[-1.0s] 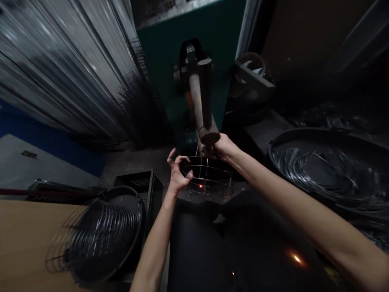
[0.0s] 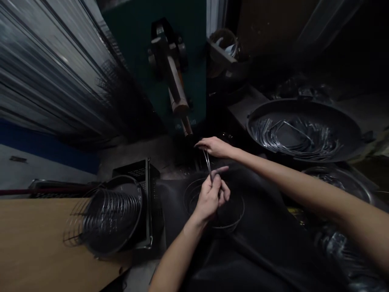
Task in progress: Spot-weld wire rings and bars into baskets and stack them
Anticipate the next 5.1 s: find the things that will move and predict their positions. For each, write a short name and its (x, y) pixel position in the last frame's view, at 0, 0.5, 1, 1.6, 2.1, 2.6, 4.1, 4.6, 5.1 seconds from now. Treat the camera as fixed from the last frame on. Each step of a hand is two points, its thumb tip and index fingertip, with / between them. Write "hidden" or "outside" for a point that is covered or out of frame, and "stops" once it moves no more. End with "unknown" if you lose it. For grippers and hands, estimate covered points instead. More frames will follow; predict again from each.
round wire basket: (218, 201) (220, 197) (215, 196) (204, 177) (196, 148) (192, 144) (187, 146) (193, 146) (204, 164)
U-shaped wire handle: (208, 161) (216, 159) (212, 158) (202, 140) (197, 124) hidden hidden (196, 129) (208, 135)
left hand: (219, 175)/(225, 169) (216, 165)/(221, 165) (210, 186)/(208, 175) (203, 186)/(190, 168) (193, 156)/(177, 145) (189, 149)/(172, 136) (180, 149)/(170, 141) (183, 154)/(171, 137) (194, 153)/(200, 160)
right hand: (201, 146)/(195, 147) (209, 146)/(202, 139) (204, 181)/(208, 184) (192, 155)/(198, 153) (185, 126)/(192, 124) (182, 121)/(190, 121) (180, 120)/(187, 119) (187, 109)/(192, 109) unknown

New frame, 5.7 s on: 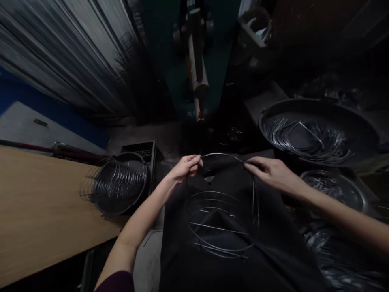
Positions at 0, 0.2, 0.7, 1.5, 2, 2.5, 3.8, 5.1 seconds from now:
round wire basket: (221, 217) (221, 217) (218, 207) (214, 185) (214, 187) (208, 181) (213, 170) (191, 140)
U-shaped wire handle: (221, 155) (221, 154) (209, 140) (202, 117) (203, 118) (199, 117) (228, 105) (216, 125)
left hand: (202, 153)/(201, 164) (207, 159)/(208, 158) (204, 143)/(205, 141) (194, 121)/(196, 121) (196, 119)/(197, 121) (190, 121)/(190, 126) (181, 168)/(192, 172) (172, 139)/(177, 140)
right hand: (248, 162)/(243, 164) (241, 164)/(236, 160) (228, 146)/(215, 137) (219, 121)/(208, 117) (217, 120)/(210, 119) (209, 118)/(211, 120) (254, 118)/(246, 125) unknown

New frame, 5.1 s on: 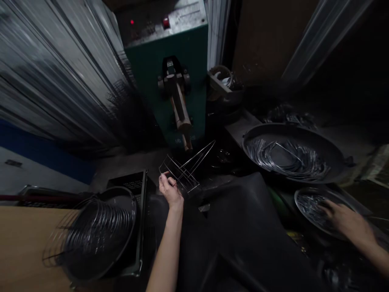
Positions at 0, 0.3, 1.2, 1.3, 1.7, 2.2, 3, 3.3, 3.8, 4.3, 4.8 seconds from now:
round wire basket: (182, 173) (176, 171) (171, 170) (171, 171) (173, 171) (173, 171) (175, 171) (175, 169) (182, 178) (193, 190) (189, 177)
U-shaped wire handle: (204, 156) (198, 155) (193, 155) (194, 154) (196, 153) (194, 152) (194, 153) (194, 151) (208, 189) (206, 166) (209, 159)
left hand: (162, 173)/(168, 174) (157, 172)/(163, 173) (152, 173)/(159, 173) (153, 173)/(159, 173) (154, 171)/(161, 171) (156, 166)/(163, 168) (154, 163)/(160, 165) (152, 160)/(158, 162) (185, 193)/(188, 194) (168, 183)/(174, 185) (169, 174)/(174, 178)

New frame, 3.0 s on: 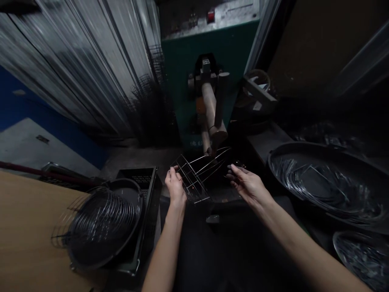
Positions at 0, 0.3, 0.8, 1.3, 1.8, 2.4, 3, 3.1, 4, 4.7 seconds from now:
round wire basket: (193, 178) (193, 176) (201, 187) (209, 202) (208, 187) (195, 182) (192, 180) (191, 178) stops
U-shaped wire handle: (218, 161) (218, 159) (231, 208) (229, 178) (235, 172) (225, 169) (221, 164) (220, 164) (217, 160) (212, 162)
short metal bar: hidden hidden hidden hidden hidden (298, 224) (224, 164) (221, 163) (214, 159) (213, 156)
left hand: (172, 164)/(178, 167) (170, 161)/(176, 164) (202, 205)/(204, 206) (182, 188)/(187, 191) (188, 180)/(191, 185) (176, 178)/(182, 182) (171, 177)/(177, 181) (171, 176)/(176, 180) (170, 170)/(175, 176) (167, 168)/(173, 171)
right hand: (228, 165)/(232, 166) (228, 168)/(231, 169) (213, 173)/(211, 178) (235, 223)/(229, 221) (357, 259)/(375, 270) (301, 227)/(298, 225) (225, 165)/(226, 168) (223, 165)/(225, 167) (215, 160)/(220, 161) (232, 168)/(231, 168)

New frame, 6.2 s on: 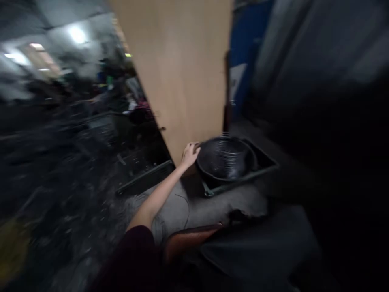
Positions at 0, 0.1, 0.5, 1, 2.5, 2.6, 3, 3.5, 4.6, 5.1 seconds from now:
round wire basket: hidden hidden (243, 143) outside outside outside outside outside outside outside
left hand: (200, 150)/(200, 144) (221, 151)/(220, 140) (234, 133)/(232, 137) (382, 172)/(372, 178) unknown

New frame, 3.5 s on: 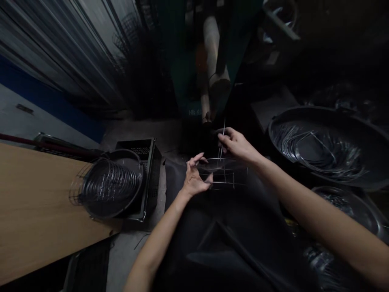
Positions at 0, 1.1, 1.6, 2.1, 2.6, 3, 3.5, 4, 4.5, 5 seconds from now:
round wire basket: (220, 173) (214, 135) (213, 136) (212, 138) (212, 138) (212, 138) (212, 138) (214, 138) (208, 139) (208, 138)
U-shaped wire handle: (222, 142) (214, 121) (212, 125) (209, 131) (209, 131) (209, 131) (209, 131) (206, 132) (200, 128) (203, 131)
U-shaped wire handle: hidden hidden hidden hidden hidden (339, 140) (307, 133) (226, 110) (208, 124) (210, 126)
left hand: (212, 175)/(202, 156) (205, 137)/(195, 113) (203, 134)/(194, 109) unknown
right hand: (215, 135)/(216, 134) (208, 99)/(214, 104) (207, 102)/(211, 103) (267, 109)/(266, 112) (313, 167)/(315, 162) (343, 150)/(344, 148) (335, 84)/(345, 84) (222, 101)/(223, 100) (209, 99)/(215, 103) (208, 100)/(215, 104)

